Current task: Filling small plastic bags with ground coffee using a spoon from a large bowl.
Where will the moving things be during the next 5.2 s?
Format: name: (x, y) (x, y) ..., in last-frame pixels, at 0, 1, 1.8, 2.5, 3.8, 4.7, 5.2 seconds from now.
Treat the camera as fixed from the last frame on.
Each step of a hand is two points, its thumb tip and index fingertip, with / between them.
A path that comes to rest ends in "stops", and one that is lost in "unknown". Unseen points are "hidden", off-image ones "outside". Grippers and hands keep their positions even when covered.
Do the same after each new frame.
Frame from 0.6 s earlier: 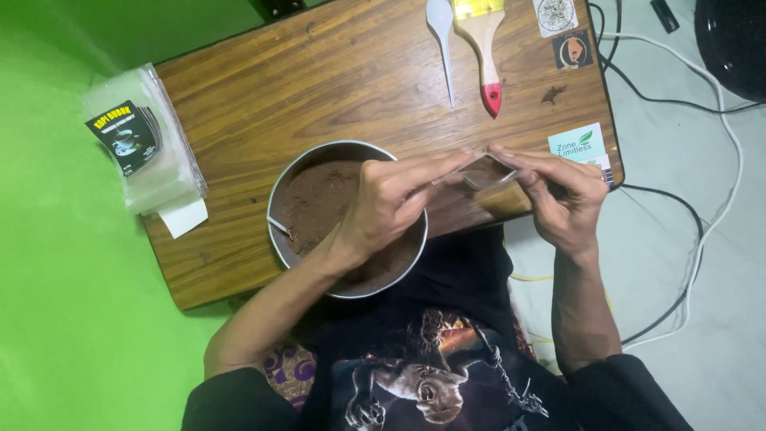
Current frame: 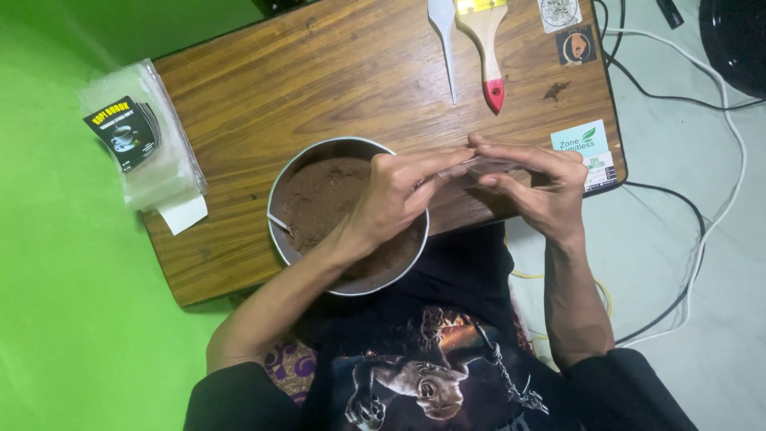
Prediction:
left hand: (456, 171)/(470, 157) (465, 166)/(473, 161) (465, 165)/(474, 158) (462, 165)/(470, 160) (462, 165)/(469, 167) (473, 166)/(479, 162) (468, 180)/(476, 152)
right hand: (477, 179)/(479, 147) (479, 161)/(482, 149) (488, 165)/(485, 156) (486, 164)/(491, 154) (485, 165)/(487, 159) (502, 155)/(504, 154) (486, 175)/(484, 139)

